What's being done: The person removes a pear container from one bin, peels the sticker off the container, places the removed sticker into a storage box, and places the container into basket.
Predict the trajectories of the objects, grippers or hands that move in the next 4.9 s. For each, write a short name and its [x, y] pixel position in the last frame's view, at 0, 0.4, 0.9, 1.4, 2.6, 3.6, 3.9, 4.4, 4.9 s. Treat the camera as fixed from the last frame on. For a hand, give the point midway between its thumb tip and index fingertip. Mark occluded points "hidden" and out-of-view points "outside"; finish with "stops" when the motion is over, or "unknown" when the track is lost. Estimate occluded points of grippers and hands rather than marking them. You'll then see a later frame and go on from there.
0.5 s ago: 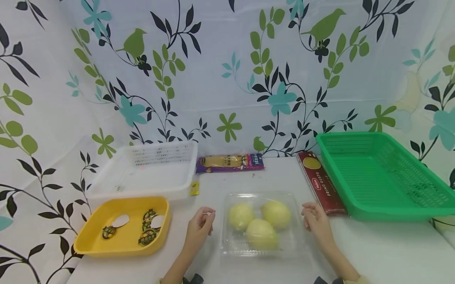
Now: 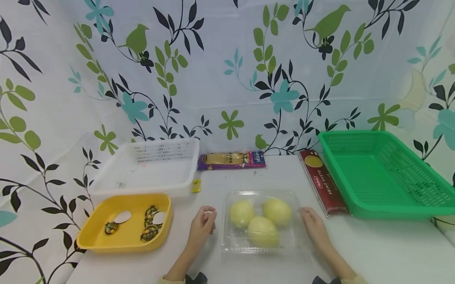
clear plastic container of pears: [260, 222] [260, 220] [259, 218] [259, 219] [243, 199] [195, 179] [189, 178] [180, 174] [170, 170]
left hand: [213, 211] [219, 216] [217, 215] [218, 222] [198, 203] [151, 184] [145, 183] [136, 180] [131, 180]
right hand: [296, 208] [295, 210] [294, 216] [294, 219] [278, 202] [225, 185] [218, 184] [208, 178] [198, 173]

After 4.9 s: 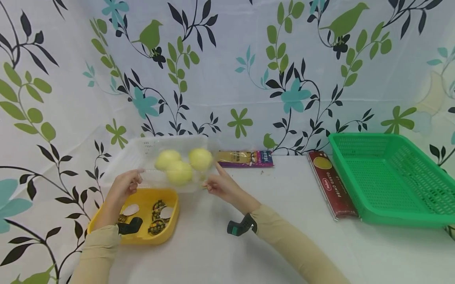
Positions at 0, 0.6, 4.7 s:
clear plastic container of pears: [178, 166] [169, 159] [171, 166]
left hand: [141, 174] [131, 166] unknown
right hand: [207, 170] [195, 162] [198, 164]

